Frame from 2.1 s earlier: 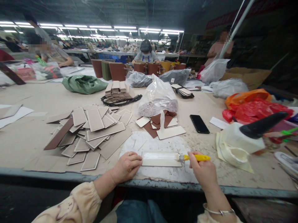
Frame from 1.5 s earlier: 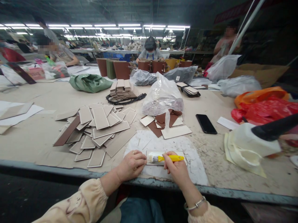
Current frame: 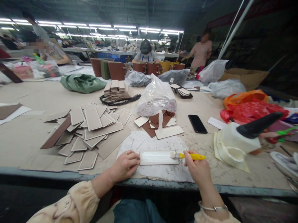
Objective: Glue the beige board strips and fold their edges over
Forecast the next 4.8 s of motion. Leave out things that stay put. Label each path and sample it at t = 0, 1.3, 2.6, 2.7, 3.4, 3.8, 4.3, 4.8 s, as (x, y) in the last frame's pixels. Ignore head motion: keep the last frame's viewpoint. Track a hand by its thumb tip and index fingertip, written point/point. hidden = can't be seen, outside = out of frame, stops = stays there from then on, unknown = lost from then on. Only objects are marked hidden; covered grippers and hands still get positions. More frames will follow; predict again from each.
yellow-handled glue brush: (188, 156) (191, 153) (190, 158) (191, 157) (185, 154) (183, 154) stops
beige board strip: (115, 143) (115, 140) (158, 162) (159, 160) (159, 156) stops
left hand: (137, 164)/(141, 166) (107, 152)/(108, 146) (141, 157)/(144, 165) (141, 157)/(142, 165) (136, 164)/(142, 164) stops
right hand: (184, 152)/(184, 157) (199, 151)/(197, 153) (179, 157)/(184, 157) (182, 155)/(186, 156) (176, 151)/(181, 154) (176, 152)/(179, 154) stops

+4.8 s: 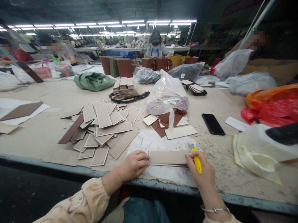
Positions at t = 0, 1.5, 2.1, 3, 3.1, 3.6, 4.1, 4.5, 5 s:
yellow-handled glue brush: (197, 159) (194, 159) (193, 160) (177, 163) (180, 163) (186, 164) (212, 164) (208, 170) (205, 164)
cream backing strip: (168, 159) (168, 159) (168, 159) (168, 159) (168, 159) (174, 164) (183, 177) (176, 183) (128, 136)
beige board strip: (169, 157) (169, 157) (167, 158) (165, 158) (165, 158) (167, 158) (172, 168) (171, 177) (128, 135)
left hand: (147, 165)/(150, 166) (146, 165)/(150, 166) (146, 165)/(149, 167) (148, 163)/(150, 166) (149, 164)/(150, 166) (155, 162)/(157, 150) (164, 165)/(155, 168) (161, 172)/(151, 176) (117, 136)/(119, 142)
right hand: (188, 155)/(191, 158) (188, 157)/(189, 159) (187, 157)/(189, 160) (168, 170)/(172, 161) (172, 169)/(176, 160) (179, 165)/(181, 161) (205, 162)/(206, 162) (200, 166)/(201, 168) (194, 163)/(197, 163)

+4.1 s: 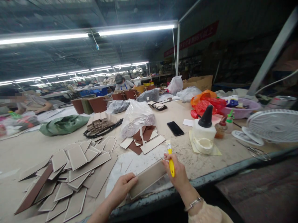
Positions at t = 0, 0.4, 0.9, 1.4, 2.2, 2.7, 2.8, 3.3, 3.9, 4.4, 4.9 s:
yellow-handled glue brush: (170, 160) (167, 165) (166, 162) (168, 160) (177, 154) (170, 162) (164, 163) (145, 171) (143, 172) (160, 165) (159, 165)
cream backing strip: (148, 179) (147, 187) (105, 167) (107, 162) stops
beige board strip: (148, 178) (148, 187) (106, 166) (107, 162) stops
cream backing strip: (153, 144) (153, 144) (153, 144) (153, 144) (150, 161) (140, 173) stops
left hand: (139, 178)/(134, 186) (137, 185)/(132, 196) (92, 170)/(96, 176) (132, 163)/(132, 161) (139, 164)/(140, 161) (125, 188)/(129, 185) (126, 192)/(131, 190) stops
right hand: (166, 161)/(167, 160) (161, 165)/(164, 166) (159, 165)/(162, 164) (162, 161)/(163, 160) (183, 150)/(179, 153) (174, 153)/(171, 161) (168, 155)/(164, 162) (140, 168)/(144, 174) (139, 170)/(141, 175) (155, 163)/(157, 168) (153, 163)/(156, 168)

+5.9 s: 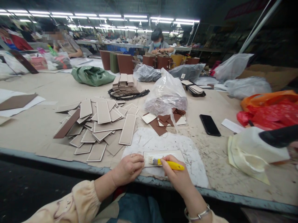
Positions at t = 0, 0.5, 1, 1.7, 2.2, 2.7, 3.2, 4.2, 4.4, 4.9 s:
yellow-handled glue brush: (167, 164) (198, 164) (176, 170) (192, 162) (158, 173) (184, 167) (183, 168) (167, 178) (173, 171) (179, 166)
right hand: (162, 160)/(162, 165) (193, 159)/(193, 165) (174, 167)/(171, 165) (186, 157)/(185, 158) (155, 171)/(150, 168) (182, 161)/(179, 165) (178, 165)/(177, 161) (161, 176)/(157, 173) (170, 167)/(166, 169) (173, 163)/(171, 164)

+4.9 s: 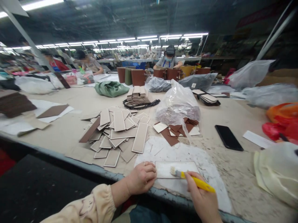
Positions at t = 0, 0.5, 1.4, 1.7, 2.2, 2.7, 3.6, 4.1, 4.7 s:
yellow-handled glue brush: (193, 180) (221, 182) (214, 182) (213, 182) (211, 181) (208, 180) (204, 184) (221, 181) (208, 173)
cream backing strip: (140, 138) (140, 138) (141, 139) (146, 133) (143, 119) stops
beige board strip: (140, 138) (140, 138) (141, 139) (146, 133) (143, 119) stops
beige board strip: (129, 153) (129, 153) (129, 153) (129, 153) (129, 153) (141, 150) (158, 195) (188, 178) (180, 168)
left hand: (154, 178)/(157, 181) (135, 159)/(136, 150) (140, 151)/(137, 141) (142, 146)/(142, 135) (135, 138)/(133, 132) (134, 154)/(133, 147) (139, 183)/(143, 178) (155, 168)/(154, 170) (151, 173)/(157, 174)
right hand: (186, 175)/(184, 177) (211, 175)/(211, 170) (205, 178)/(204, 172) (204, 178)/(204, 171) (203, 178)/(203, 171) (200, 177)/(201, 171) (195, 179)/(193, 172) (207, 173)/(208, 174) (197, 167)/(199, 168)

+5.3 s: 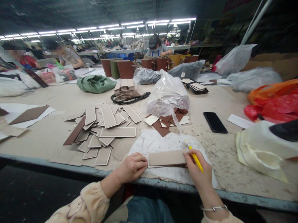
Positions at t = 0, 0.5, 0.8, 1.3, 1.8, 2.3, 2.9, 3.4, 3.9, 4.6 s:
yellow-handled glue brush: (195, 157) (193, 157) (193, 156) (193, 156) (191, 155) (191, 155) (190, 155) stops

